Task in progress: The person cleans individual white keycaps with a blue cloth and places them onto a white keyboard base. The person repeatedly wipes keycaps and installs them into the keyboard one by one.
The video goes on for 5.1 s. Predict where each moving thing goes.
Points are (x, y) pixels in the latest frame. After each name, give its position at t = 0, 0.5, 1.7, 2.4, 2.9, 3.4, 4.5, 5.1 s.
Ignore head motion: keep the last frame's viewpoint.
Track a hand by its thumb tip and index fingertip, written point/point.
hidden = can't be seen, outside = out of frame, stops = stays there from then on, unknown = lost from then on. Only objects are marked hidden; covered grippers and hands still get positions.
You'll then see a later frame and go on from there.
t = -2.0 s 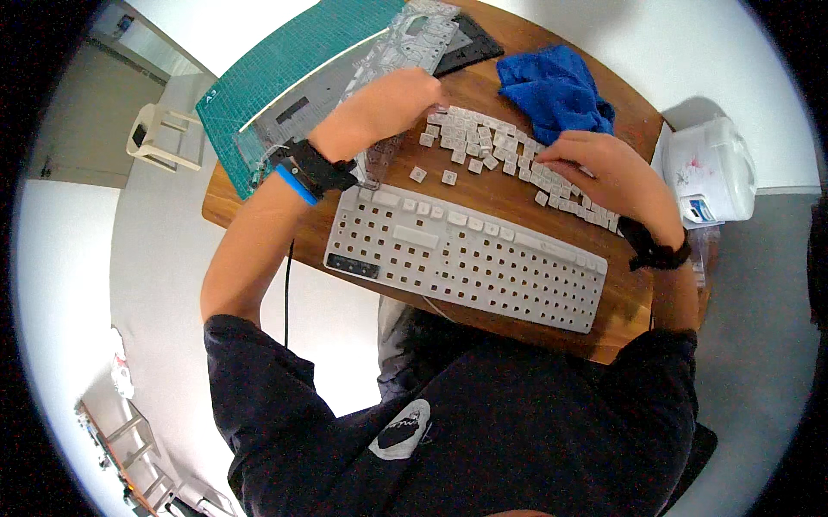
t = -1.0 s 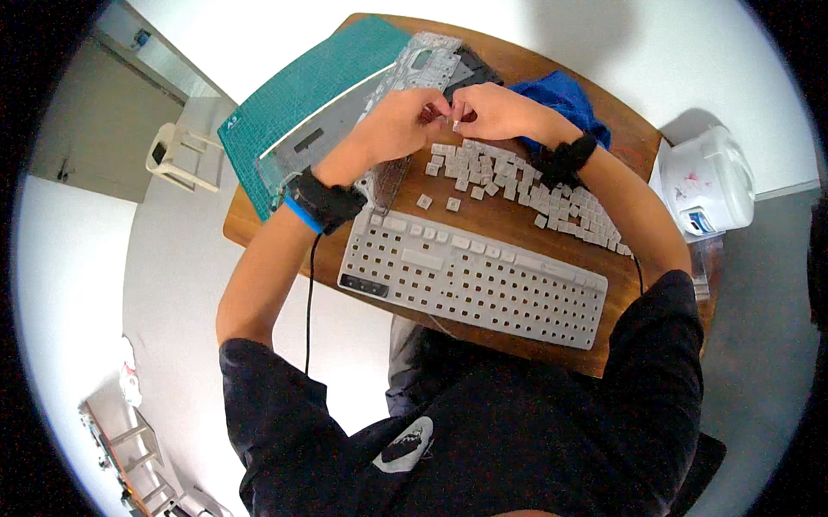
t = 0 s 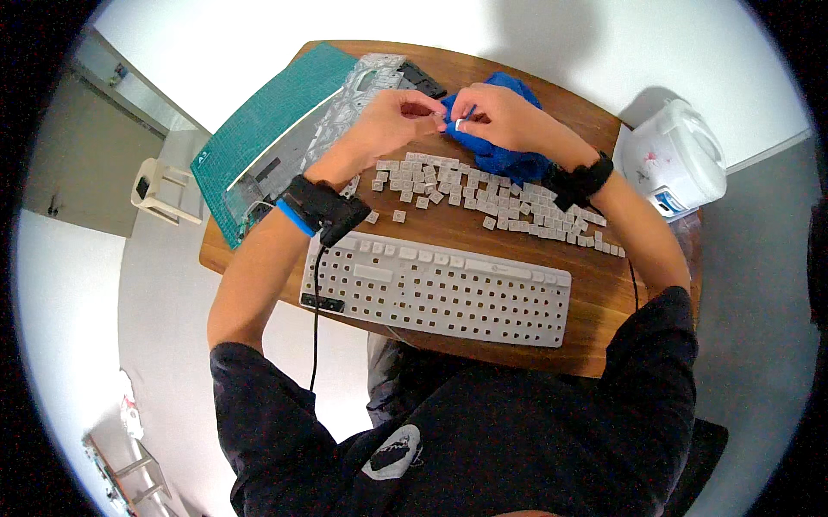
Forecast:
blue cloth: (505, 153) (505, 153) (517, 135) (519, 139) (522, 136) (522, 139) (518, 153) (511, 147)
white keycap: (440, 120) (396, 125) (476, 84) (472, 82) (482, 78) (482, 77) (487, 98) (418, 124)
white keycap: (461, 124) (435, 142) stops
left hand: (442, 120)/(444, 114) (400, 127)/(398, 120) (465, 74)/(469, 70) (471, 79)/(468, 68) (474, 79)/(473, 69) (468, 72)/(470, 64) (486, 97)/(476, 88) (416, 126)/(413, 117)
right hand: (458, 129)/(457, 117) (437, 132)/(435, 125) (491, 84)/(492, 73) (492, 78)/(484, 64) (497, 75)/(491, 64) (496, 80)/(493, 67) (488, 90)/(484, 77) (500, 100)/(495, 91)

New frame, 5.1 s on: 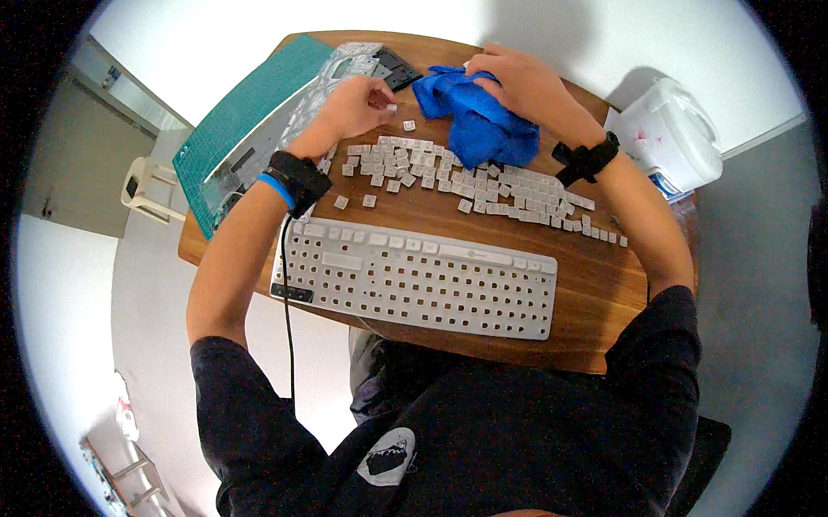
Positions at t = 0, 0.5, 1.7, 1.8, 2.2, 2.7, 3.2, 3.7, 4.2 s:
white keycap: (409, 125) (409, 125) (448, 65) (444, 66) (439, 67) (447, 79) (448, 77) (434, 76) (421, 76)
left hand: (392, 112)/(390, 103) (394, 118)/(398, 106) (446, 76)/(449, 66) (444, 74)/(446, 64) (442, 76)/(441, 63) (450, 89)/(444, 70) (449, 84)/(448, 74) (449, 93)/(436, 54) (421, 85)/(420, 68)
right hand: (477, 80)/(472, 71) (475, 75)/(470, 69) (464, 75)/(461, 62) (464, 76)/(462, 63) (461, 82)/(463, 72) (458, 82)/(457, 68) (466, 71)/(463, 59) (464, 81)/(453, 72) (500, 65)/(498, 60)

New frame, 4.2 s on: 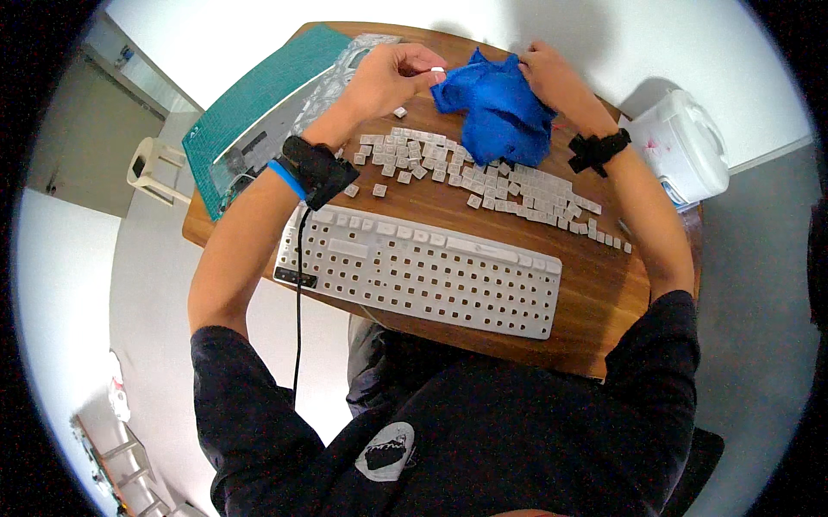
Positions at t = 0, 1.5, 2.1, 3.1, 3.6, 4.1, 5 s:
blue cloth: (498, 110) (473, 119) stops
white keycap: (399, 112) hidden (375, 112) (304, 225) (309, 238) stops
white keycap: (437, 71) (472, 81) (485, 102) (342, 236) (355, 254) (354, 252) (359, 238)
left hand: (435, 81)/(435, 64) (394, 119)/(405, 112) (373, 123)/(378, 111) (307, 234)/(307, 217) (311, 246)/(314, 229) stops
right hand: (514, 66)/(512, 62) (471, 87)/(473, 75) (482, 109)/(488, 96) (345, 244)/(336, 233) (361, 262)/(348, 251) (362, 257)/(345, 245) (364, 244)/(355, 230)

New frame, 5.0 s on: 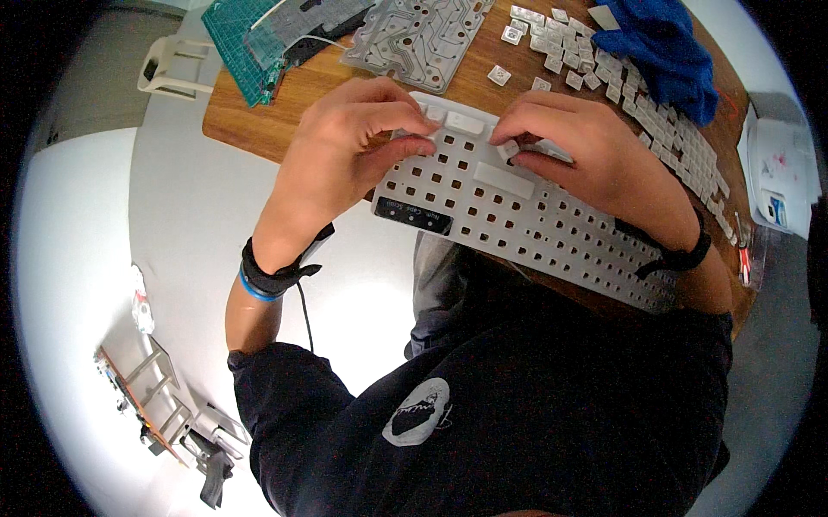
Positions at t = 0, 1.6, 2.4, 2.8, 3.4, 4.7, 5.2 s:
white keycap: (508, 149) (503, 146) (477, 134) (455, 128) stops
left hand: (417, 148)/(431, 126) (393, 141)/(427, 123) (406, 129)/(427, 97) (411, 131)/(431, 102) (415, 130)/(431, 102) (417, 111)/(420, 79) (410, 114)/(421, 92)
right hand: (517, 160)/(506, 137) (518, 155)/(499, 134) (492, 145)/(480, 122) (466, 141)/(456, 118) (464, 147)/(462, 121) (469, 146)/(450, 124) (467, 143)/(457, 121)

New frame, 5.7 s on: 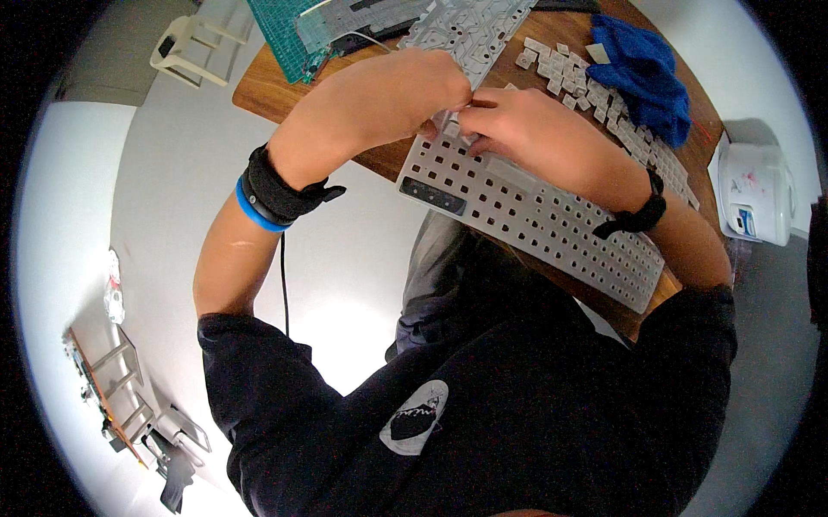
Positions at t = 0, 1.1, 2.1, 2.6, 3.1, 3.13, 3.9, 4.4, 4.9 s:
blue cloth: (642, 76) (642, 76) (630, 78) (659, 64) (645, 64) (646, 64) (657, 68) stops
white keycap: hidden hidden hidden hidden hidden hidden (537, 46) (537, 44) (485, 99)
left hand: (429, 127)/(445, 107) (431, 122)/(444, 111) (465, 93)/(471, 84) (548, 32)/(565, 41) (523, 38)/(542, 44) (524, 38)/(542, 44) (529, 39)/(540, 43) (528, 37)/(546, 38) (485, 108)/(495, 98)
right hand: (480, 146)/(470, 130) (469, 139)/(466, 124) (628, 66)/(620, 33) (715, 29)/(707, 23) (648, 88)/(637, 68) (648, 92)/(637, 71) (623, 103)/(621, 94) (563, 54)/(558, 44) (571, 63)/(571, 54)

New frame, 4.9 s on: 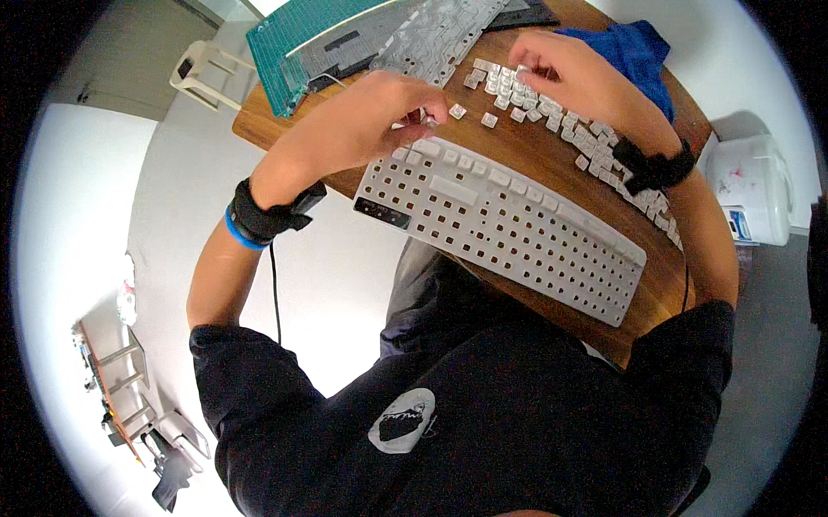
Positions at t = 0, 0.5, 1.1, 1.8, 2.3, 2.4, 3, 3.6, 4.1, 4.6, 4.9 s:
blue cloth: (629, 59) (629, 59) (629, 59) (629, 59) (629, 59) (629, 59) (611, 63) (618, 71) (617, 74) stops
white keycap: (428, 120) (423, 157) (428, 161) (427, 160) (422, 164) (422, 163) (500, 56) (590, 31) (568, 36) (580, 37) (586, 43)
white keycap: (523, 70) (495, 156) (496, 171) (497, 171) (495, 175) (496, 172) hidden hidden hidden hidden (613, 49)
left hand: (428, 129)/(437, 119) (420, 170)/(425, 153) (422, 174)/(430, 154) (412, 169)/(431, 155) (416, 174)/(429, 160) (416, 172)/(430, 156) (494, 64)/(504, 53) (590, 35)/(589, 32) (578, 34)/(579, 33) (589, 30)/(579, 30) (598, 36)/(590, 35)
right hand: (521, 77)/(521, 68) (504, 170)/(495, 155) (503, 182)/(493, 167) (508, 182)/(494, 168) (503, 188)/(492, 172) (502, 185)/(495, 172) (598, 61)/(593, 46) (595, 45)/(601, 33) (595, 39)/(604, 36) (606, 49)/(600, 33) (596, 51)/(605, 36)

